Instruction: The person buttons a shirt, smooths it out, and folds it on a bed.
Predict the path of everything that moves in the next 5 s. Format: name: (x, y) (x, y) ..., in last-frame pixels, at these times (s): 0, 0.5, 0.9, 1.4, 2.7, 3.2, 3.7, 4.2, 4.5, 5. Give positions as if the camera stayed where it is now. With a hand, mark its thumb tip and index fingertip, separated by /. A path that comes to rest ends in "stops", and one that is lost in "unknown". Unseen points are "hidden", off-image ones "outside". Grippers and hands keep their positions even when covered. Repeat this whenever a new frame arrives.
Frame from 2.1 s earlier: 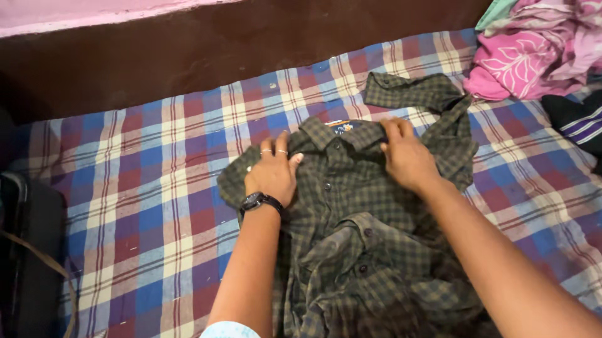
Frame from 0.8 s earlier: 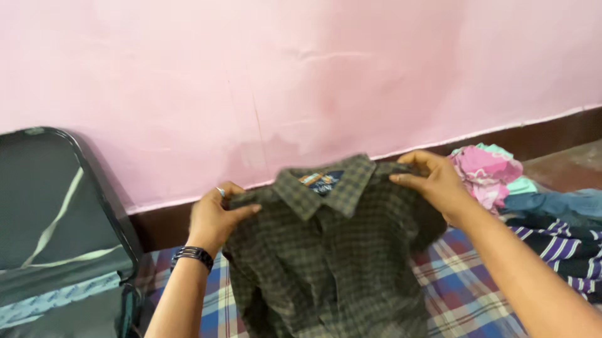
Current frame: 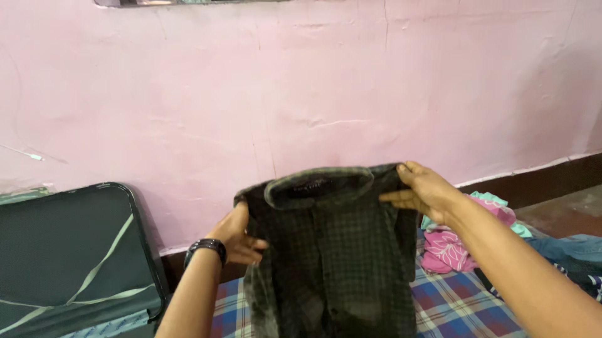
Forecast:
dark green checked shirt: (329, 272) (340, 236) (358, 239) (414, 231) (344, 327) (338, 312) (328, 324) (332, 328) (339, 331) (342, 330)
left hand: (244, 201)/(245, 218) (246, 132)/(244, 146) (272, 144)/(276, 161) (286, 133)/(296, 142) (267, 292)/(251, 274) outside/(293, 316) outside/(260, 335) (328, 333)/(320, 312) outside/(328, 325) outside/(329, 326)
right hand: (397, 166)/(389, 172) (429, 92)/(412, 103) (447, 105)/(438, 115) (480, 80)/(470, 88) (330, 293)/(335, 286) outside/(336, 307) outside (349, 319)/(353, 304) (392, 332)/(395, 309) (396, 332)/(411, 310)

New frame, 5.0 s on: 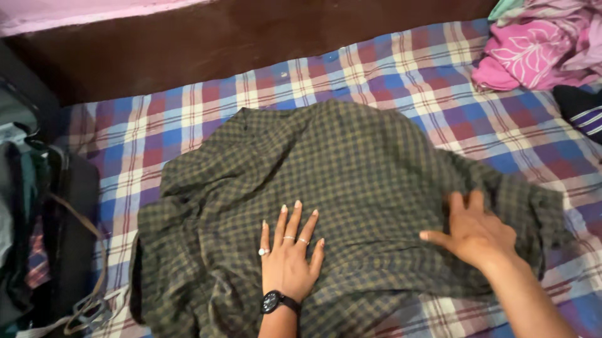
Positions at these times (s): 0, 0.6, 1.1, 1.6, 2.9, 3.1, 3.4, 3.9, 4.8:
dark green checked shirt: (334, 216) (335, 223) (336, 235) (350, 207) (356, 176) (345, 176) (353, 180) (340, 186) (334, 183)
left hand: (321, 240)/(314, 213) (381, 145)/(375, 134) (361, 192)/(337, 167) (364, 97)/(344, 89) (409, 178)/(401, 147) (404, 181)/(394, 151) (388, 200)/(380, 169) (347, 304)/(331, 251) (288, 289)/(270, 274)
right hand: (423, 230)/(458, 198) (449, 194)/(463, 173) (447, 239)/(434, 202) (493, 172)/(543, 153) (437, 198)/(442, 175) (444, 197)/(458, 170) (444, 231)/(450, 222) (463, 234)/(459, 216) (371, 257)/(375, 230)

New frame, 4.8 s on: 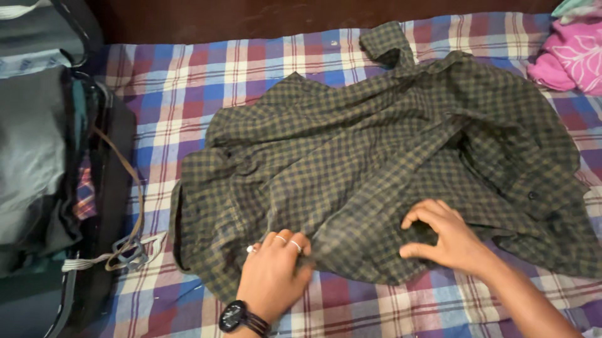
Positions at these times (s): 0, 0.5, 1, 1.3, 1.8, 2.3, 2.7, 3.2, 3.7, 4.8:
dark green checked shirt: (376, 169) (368, 161) (376, 156) (374, 156) (379, 153) (384, 158) (391, 159) (378, 163) (372, 160) (382, 164)
left hand: (320, 269)/(303, 250) (278, 259)/(235, 233) (217, 207)/(215, 195) (230, 191)/(224, 210) (388, 208)/(387, 184) (406, 169)/(400, 158) (388, 115)/(376, 90) (448, 158)/(434, 157) (445, 158)/(428, 157) (433, 217)/(476, 192)
right hand: (401, 250)/(408, 224) (419, 210)/(419, 201) (417, 189)/(421, 184) (432, 191)/(428, 191) (441, 189)/(448, 170) (492, 180)/(513, 146) (508, 165)/(528, 133) (538, 208)/(545, 203) (562, 212)/(573, 187) outside

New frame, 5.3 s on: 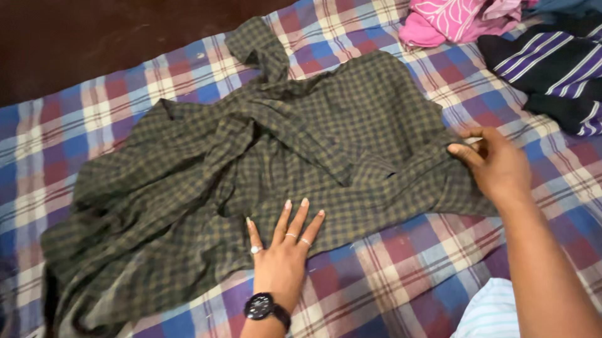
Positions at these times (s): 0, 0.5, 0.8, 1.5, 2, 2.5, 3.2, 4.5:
dark green checked shirt: (268, 178) (258, 179) (263, 176) (272, 170) (272, 164) (271, 168) (264, 167) (272, 170)
left hand: (291, 245)/(320, 208) (354, 229)/(373, 186) (363, 225)/(380, 191) (337, 135)/(332, 135) (292, 178)/(280, 155) (250, 207)/(238, 201) (340, 150)/(329, 150) (297, 249)/(304, 206)
right hand: (452, 148)/(471, 136) (426, 188)/(412, 204) (496, 163)/(489, 157) (434, 178)/(445, 148) (426, 156)/(451, 123) (406, 172)/(422, 138) (467, 128)/(485, 123) (449, 183)/(419, 156)

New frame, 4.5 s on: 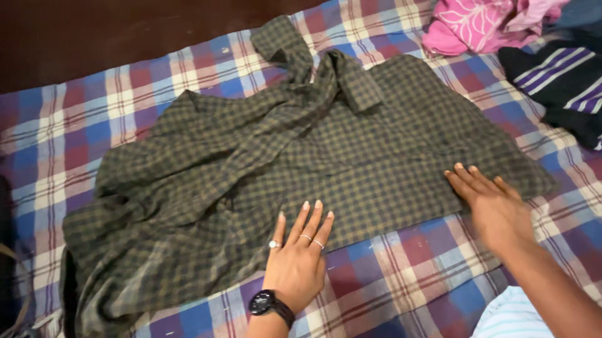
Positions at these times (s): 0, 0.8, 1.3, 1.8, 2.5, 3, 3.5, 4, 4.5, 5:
dark green checked shirt: (296, 174) (266, 183) (246, 197) (241, 194) (258, 191) (254, 190) (250, 188) (260, 189) (277, 178) (277, 178)
left hand: (319, 255)/(329, 213) (145, 332)/(48, 297) outside/(38, 306) (114, 263)/(91, 246) (167, 208)/(156, 181) (173, 211)/(161, 196) (155, 246)/(154, 220) (155, 282)/(165, 251) (203, 267)/(213, 235) (277, 247)/(286, 198)
right hand: (474, 199)/(445, 170) (210, 314)/(195, 251) (211, 307)/(154, 303) (241, 242)/(243, 203) (308, 163)/(285, 143) (301, 141)/(297, 125) (420, 123)/(407, 111) (465, 162)/(461, 146) (462, 184)/(480, 168) (485, 148)/(472, 143)

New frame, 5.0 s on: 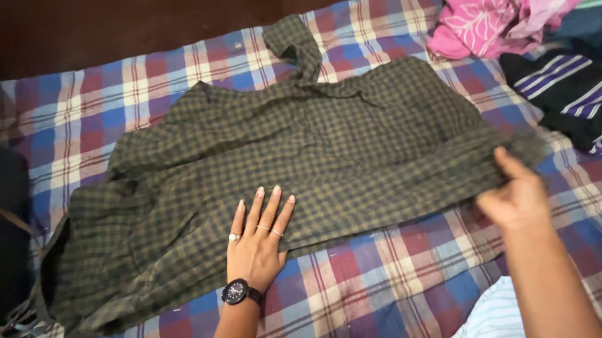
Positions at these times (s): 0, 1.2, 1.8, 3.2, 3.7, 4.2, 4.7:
dark green checked shirt: (282, 178) (288, 178) (283, 174) (285, 173) (287, 180) (277, 187) (252, 202)
left hand: (281, 248)/(291, 199) (282, 255)/(292, 198) (265, 192)/(258, 191) (279, 228)/(281, 196) (271, 256)/(262, 216) (179, 329)/(206, 272) outside/(172, 290)
right hand: (496, 153)/(484, 147) (392, 189)/(418, 159) (361, 196)/(355, 182) (324, 224)/(325, 182) (371, 188)/(383, 150) (316, 248)/(281, 232) (333, 241)/(291, 227)

